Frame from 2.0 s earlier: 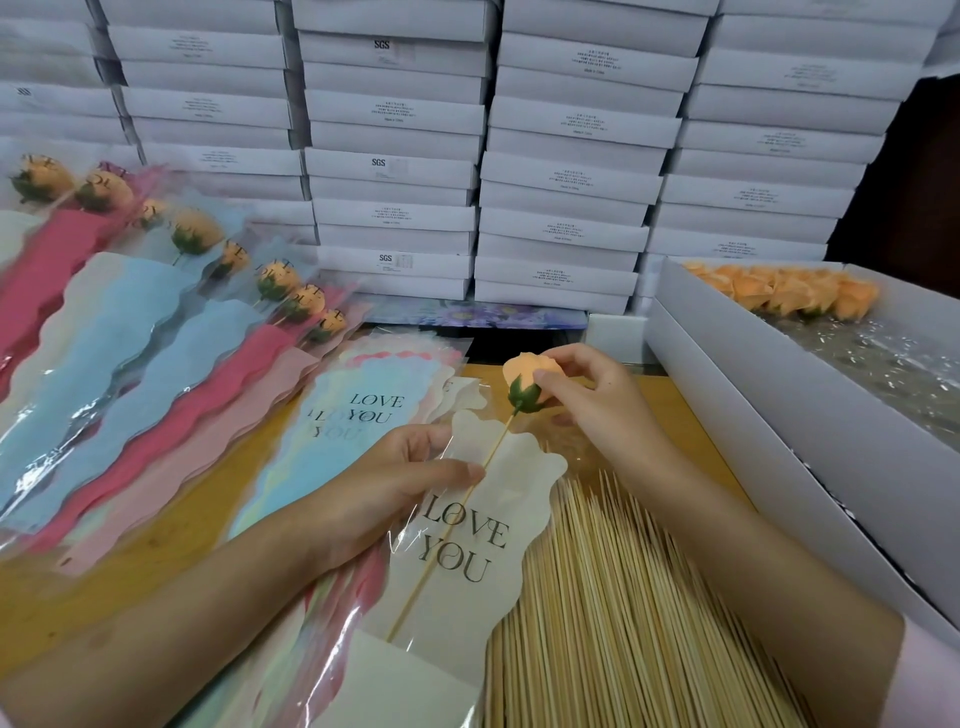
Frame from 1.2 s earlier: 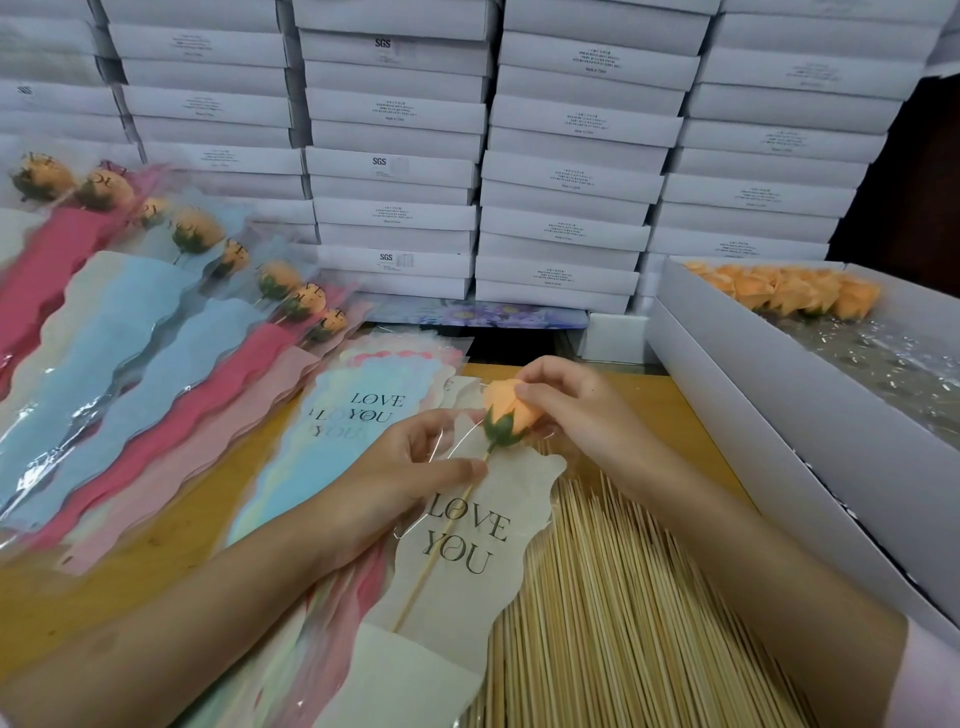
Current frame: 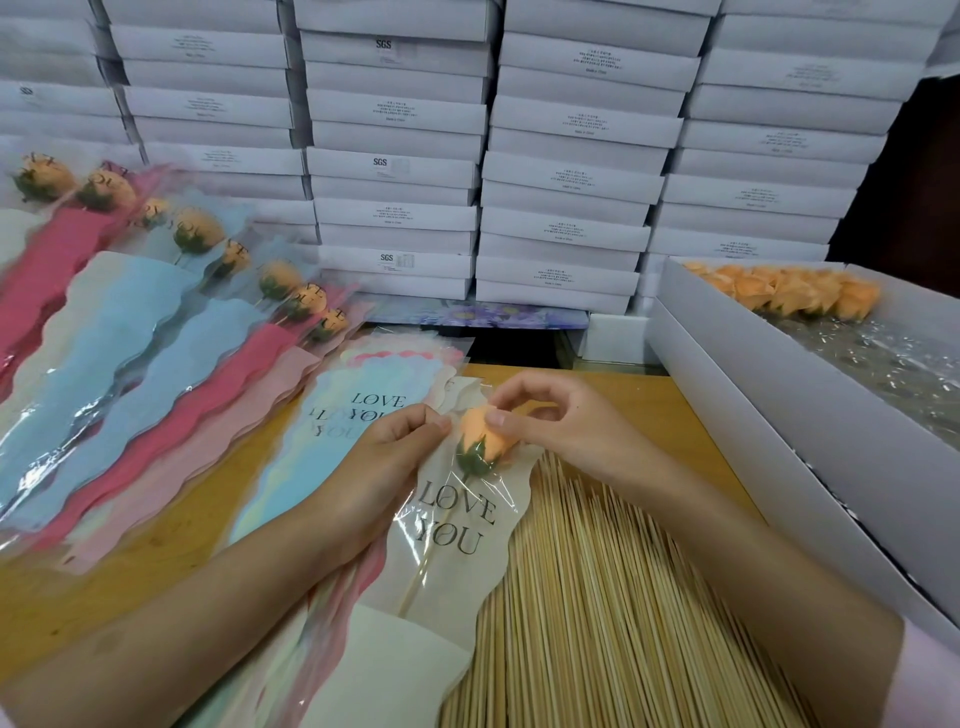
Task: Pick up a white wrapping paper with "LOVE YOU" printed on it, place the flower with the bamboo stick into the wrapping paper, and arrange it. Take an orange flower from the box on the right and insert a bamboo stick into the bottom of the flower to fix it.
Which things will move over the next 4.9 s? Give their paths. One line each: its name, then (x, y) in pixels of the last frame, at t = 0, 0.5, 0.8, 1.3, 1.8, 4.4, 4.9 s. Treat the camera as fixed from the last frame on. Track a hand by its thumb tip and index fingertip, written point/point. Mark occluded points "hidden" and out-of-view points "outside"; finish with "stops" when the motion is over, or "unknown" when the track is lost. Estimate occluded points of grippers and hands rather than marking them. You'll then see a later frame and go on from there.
white LOVE YOU wrapper: (425, 578) (425, 579) (425, 576) (429, 576) (430, 574) (172, 365) (172, 365)
orange flower on a bamboo stick: (483, 441) (481, 454) (476, 471) (479, 477) (478, 478) (285, 253) (285, 253)
left hand: (451, 422)/(450, 446) (448, 418)/(453, 435) (457, 415)/(469, 434) (486, 444)/(486, 424) (490, 449)/(485, 416) unknown
right hand: (482, 414)/(484, 410) (484, 419)/(505, 419) (491, 412)/(508, 420) (514, 389)/(533, 408) (514, 385)/(528, 398) (625, 366)/(612, 365) (613, 370)/(600, 369)

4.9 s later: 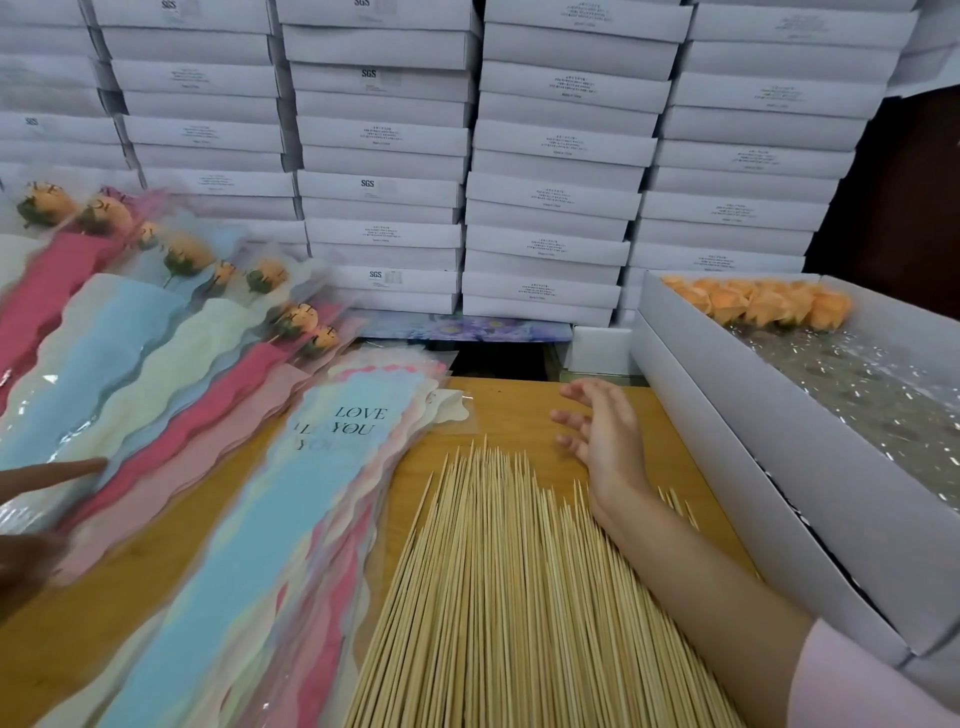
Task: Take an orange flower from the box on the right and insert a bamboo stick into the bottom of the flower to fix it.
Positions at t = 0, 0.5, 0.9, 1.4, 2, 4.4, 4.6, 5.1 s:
orange flower head: hidden hidden hidden hidden hidden hidden (760, 195) (543, 418)
right hand: (587, 382)/(574, 381) (577, 388)/(563, 387) (570, 393)/(552, 395) (492, 400)/(489, 421) (748, 299)/(747, 297) unknown

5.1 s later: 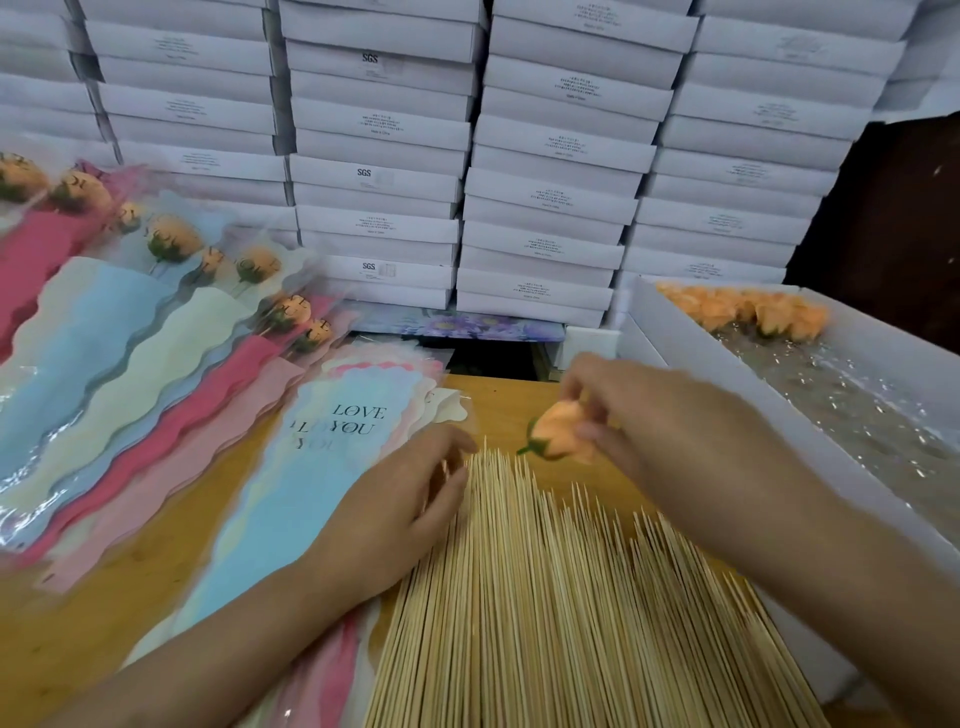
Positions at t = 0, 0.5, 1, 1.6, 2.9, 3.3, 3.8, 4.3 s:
orange flower head: (559, 431) (479, 458) (435, 427) (445, 435) (445, 433) (445, 433) (445, 433) (453, 441)
left hand: (471, 468)/(480, 456) (484, 478)/(489, 448) (443, 434)/(452, 420) (447, 436)/(450, 416) (451, 443)/(460, 416) (451, 445)/(462, 414) (450, 445)/(464, 416) (465, 452)/(474, 420)
right hand: (561, 417)/(552, 400) (511, 463)/(511, 425) (494, 516)/(498, 461) (521, 504)/(504, 449) (488, 500)/(450, 483) (494, 500)/(451, 485) (490, 499)/(452, 484) (493, 501)/(463, 480)

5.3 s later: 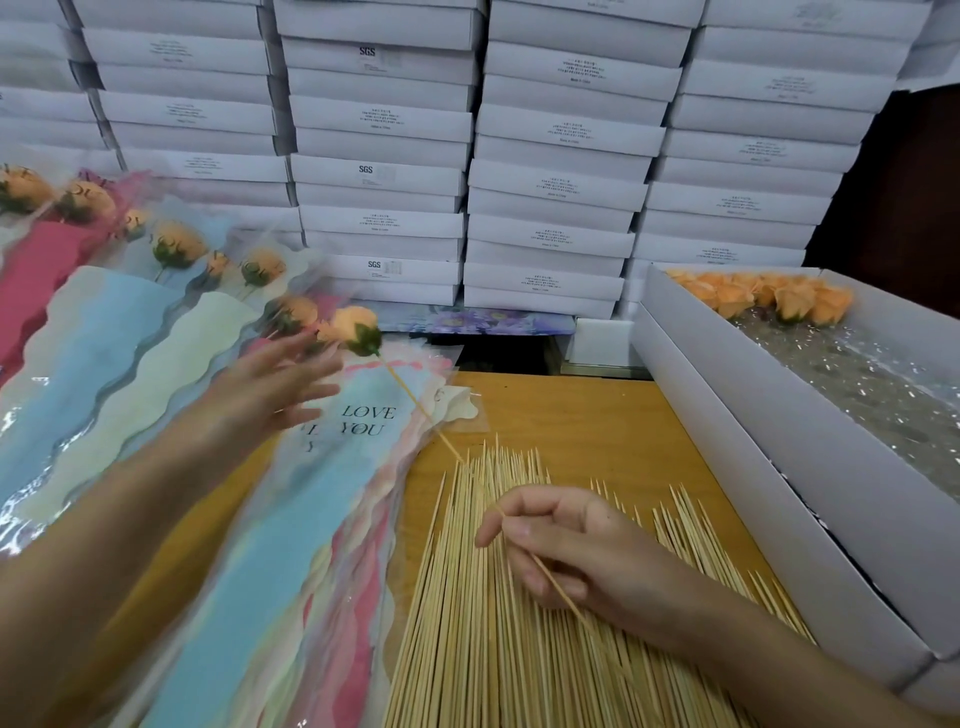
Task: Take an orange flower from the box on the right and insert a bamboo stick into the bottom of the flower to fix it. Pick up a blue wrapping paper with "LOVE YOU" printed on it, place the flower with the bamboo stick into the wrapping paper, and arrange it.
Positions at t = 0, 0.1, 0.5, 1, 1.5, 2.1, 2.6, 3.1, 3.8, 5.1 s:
orange flower head: (355, 330) (409, 323) (473, 309) (466, 312) (466, 311) (467, 314) (512, 288) (653, 285) (700, 193) (695, 227)
bamboo stick: (487, 498) (508, 483) (526, 454) (522, 454) (524, 453) (524, 455) (549, 439) (626, 423) (624, 365) (577, 384)
blue LOVE YOU wrapper: (285, 530) (285, 530) (285, 530) (288, 538) (290, 534) (314, 533) (344, 539) (454, 624) (425, 656) (436, 658)
left hand: (330, 374)/(332, 341) (337, 406)/(329, 373) (374, 454)/(348, 400) (371, 455)/(340, 402) (352, 439)/(348, 385) (329, 414)/(310, 361) (359, 430)/(375, 364) (457, 507)/(488, 474) (468, 466)/(481, 454) (459, 458)/(457, 467)
right hand: (497, 518)/(477, 538) (512, 495)/(483, 513) (530, 479)/(503, 492) (526, 481)/(500, 496) (528, 481)/(501, 496) (527, 482)/(498, 495) (544, 455)/(517, 467) (616, 430)/(590, 422) (597, 394)/(585, 358) (571, 370)/(555, 381)

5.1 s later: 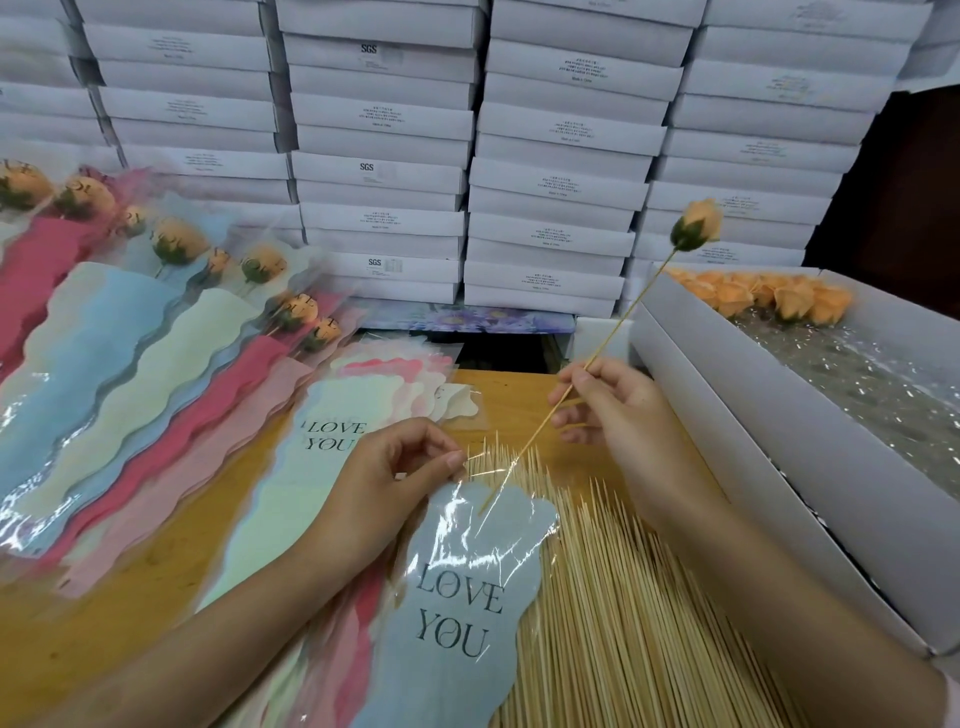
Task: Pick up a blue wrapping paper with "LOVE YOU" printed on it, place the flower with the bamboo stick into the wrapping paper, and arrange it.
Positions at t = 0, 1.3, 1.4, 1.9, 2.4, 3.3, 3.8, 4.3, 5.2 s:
orange flower head: (696, 225) (615, 239) (618, 243) (647, 271) (573, 331) (561, 350) (567, 397) (537, 417) (499, 448)
bamboo stick: (578, 381) (530, 418) (532, 421) (539, 448) (488, 518) (477, 531) (469, 553) (456, 560) (429, 574)
blue LOVE YOU wrapper: (442, 645) (435, 618) (434, 620) (437, 633) (433, 626) (430, 618) (428, 625) (427, 616) (421, 599)
left hand: (460, 455)/(458, 464) (496, 524)/(497, 511) (496, 525)/(500, 509) (502, 543)/(508, 519) (498, 533)/(502, 517) (491, 520)/(486, 512) (497, 533)/(496, 535) (495, 522)/(482, 517) (485, 482)/(499, 472)
right hand: (571, 368)/(555, 379) (533, 393)/(525, 365) (558, 369)/(559, 333) (607, 343)/(609, 305) (567, 375)/(535, 374) (585, 362)/(605, 327) (568, 378)/(560, 364) (546, 394)/(541, 390) (500, 426)/(515, 423)

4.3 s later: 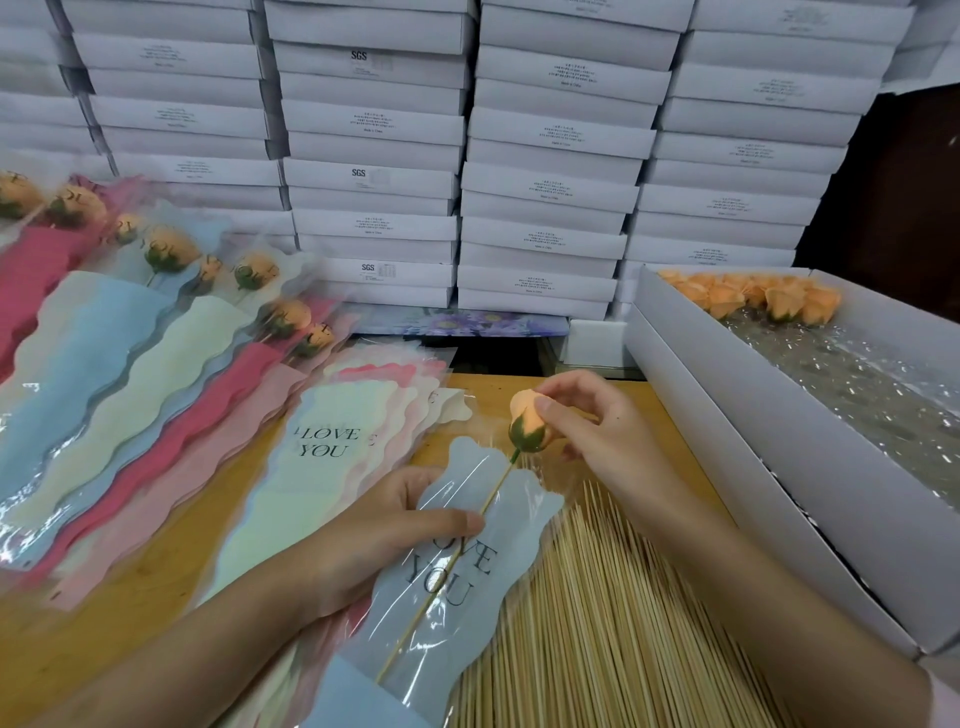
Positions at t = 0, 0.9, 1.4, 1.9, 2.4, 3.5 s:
orange flower head: (530, 420) (491, 453) (485, 465) (470, 503) (473, 511) (470, 523)
bamboo stick: (450, 566) (422, 580) (409, 588) (398, 610) (403, 611) (417, 600)
left hand: (487, 527)/(475, 521) (478, 487)/(491, 476) (452, 466)/(484, 480) (449, 463)/(474, 470) (452, 466)/(480, 474) (477, 483)/(500, 503)
right hand: (538, 397)/(533, 394) (492, 431)/(507, 427) (502, 431)/(514, 435) (503, 425)/(512, 440) (484, 482)/(525, 472) (509, 417)/(525, 439)

